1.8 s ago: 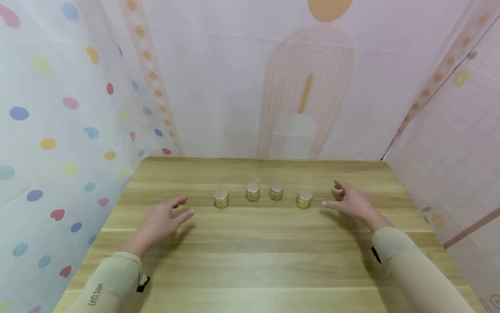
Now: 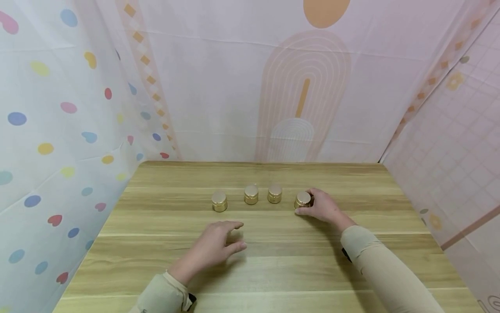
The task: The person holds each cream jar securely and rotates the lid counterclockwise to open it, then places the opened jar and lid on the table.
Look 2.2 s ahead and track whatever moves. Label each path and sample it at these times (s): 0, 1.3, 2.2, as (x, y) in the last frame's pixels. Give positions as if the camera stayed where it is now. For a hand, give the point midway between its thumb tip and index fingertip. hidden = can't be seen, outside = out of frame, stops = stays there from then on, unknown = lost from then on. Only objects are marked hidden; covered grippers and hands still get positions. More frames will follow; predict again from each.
gold cream jar: (302, 203) (305, 201) (286, 197)
gold jar lid with white lining: (303, 197) (305, 196) (282, 193)
left hand: (233, 232) (238, 235) (245, 216)
right hand: (287, 204) (290, 202) (270, 203)

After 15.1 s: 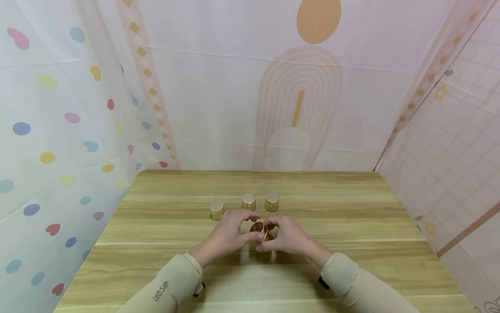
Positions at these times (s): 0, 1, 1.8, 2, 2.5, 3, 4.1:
gold cream jar: (266, 234) (267, 235) (268, 236) (267, 236) (267, 238) (267, 236) (306, 215)
gold jar lid with white lining: (258, 230) (258, 231) (259, 232) (260, 236) (261, 237) (252, 232) (292, 216)
left hand: (250, 227) (248, 231) (249, 229) (249, 234) (248, 233) (246, 229) (279, 218)
right hand: (246, 239) (246, 241) (247, 241) (246, 240) (247, 243) (253, 238) (289, 218)

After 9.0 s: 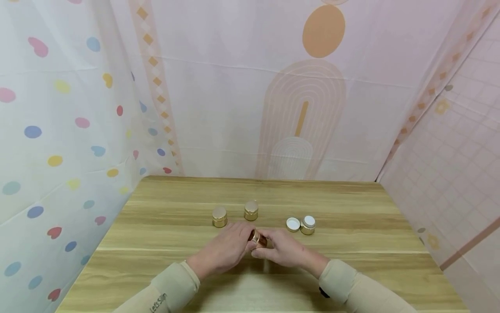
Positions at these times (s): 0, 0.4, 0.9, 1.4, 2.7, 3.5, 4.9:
right hand: (242, 249) (244, 237) (244, 239) (245, 241) stops

